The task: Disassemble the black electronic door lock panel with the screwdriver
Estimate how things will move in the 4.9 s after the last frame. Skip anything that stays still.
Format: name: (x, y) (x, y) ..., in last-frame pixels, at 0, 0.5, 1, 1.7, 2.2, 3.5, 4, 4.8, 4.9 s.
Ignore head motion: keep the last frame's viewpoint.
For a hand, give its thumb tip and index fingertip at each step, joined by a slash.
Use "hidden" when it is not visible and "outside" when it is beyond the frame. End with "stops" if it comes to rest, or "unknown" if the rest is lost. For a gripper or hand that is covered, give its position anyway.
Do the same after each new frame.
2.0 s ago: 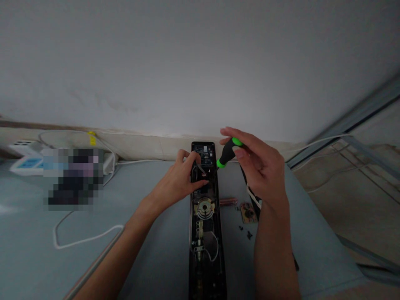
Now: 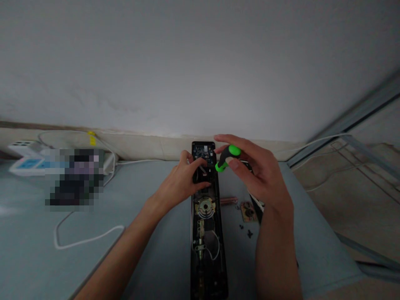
green and black screwdriver: (224, 160) (223, 160) (223, 164) (256, 166) (254, 179) (253, 174) (243, 164) (250, 154) (250, 155)
left hand: (209, 183)/(207, 166) (208, 183)/(207, 167) (208, 184)/(208, 166) (214, 177)/(214, 163) (233, 201)/(235, 199) (229, 198)/(232, 195) (207, 179)/(215, 176) (209, 186)/(212, 185) (211, 185)/(212, 185)
right hand: (225, 165)/(216, 139) (227, 161)/(218, 143) (219, 168)/(216, 158) (249, 165)/(254, 149) (246, 178)/(249, 169) (244, 170)/(247, 157) (237, 155)/(244, 140) (248, 148)/(265, 131) (248, 147)/(264, 129)

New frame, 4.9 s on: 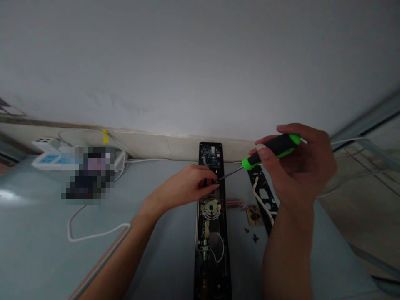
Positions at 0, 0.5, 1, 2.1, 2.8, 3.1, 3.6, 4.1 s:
right hand: (258, 148)/(276, 130) (258, 147)/(277, 130) (257, 149)/(276, 130) (256, 147)/(275, 127) (252, 151)/(266, 124) (252, 150)/(270, 125) (252, 149)/(271, 125) (249, 151)/(273, 120)

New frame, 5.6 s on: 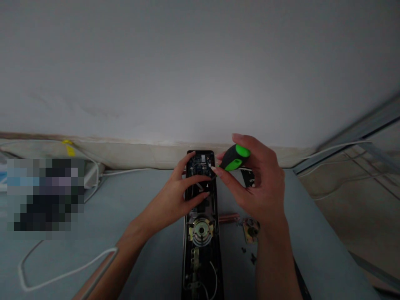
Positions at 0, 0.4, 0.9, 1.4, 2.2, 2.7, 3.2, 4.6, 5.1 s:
green and black screwdriver: (228, 162) (225, 163) (222, 165) (225, 167) (224, 168) (225, 169) (228, 170) (225, 169) (225, 168)
right hand: (218, 172)/(234, 136) (215, 174)/(228, 138) (212, 173)/(223, 139) (235, 168)/(235, 148) (244, 167)/(231, 140) (243, 166)/(235, 141) (242, 168)/(241, 145) (242, 169)/(228, 140) (236, 169)/(228, 144)

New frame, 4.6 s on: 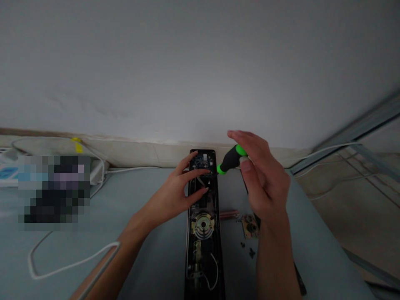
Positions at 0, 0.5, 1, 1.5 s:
green and black screwdriver: (228, 163) (227, 162) (226, 164) (221, 171)
right hand: (242, 163)/(231, 137) (237, 164)/(231, 140) (232, 166)/(227, 144) (222, 171)/(217, 157)

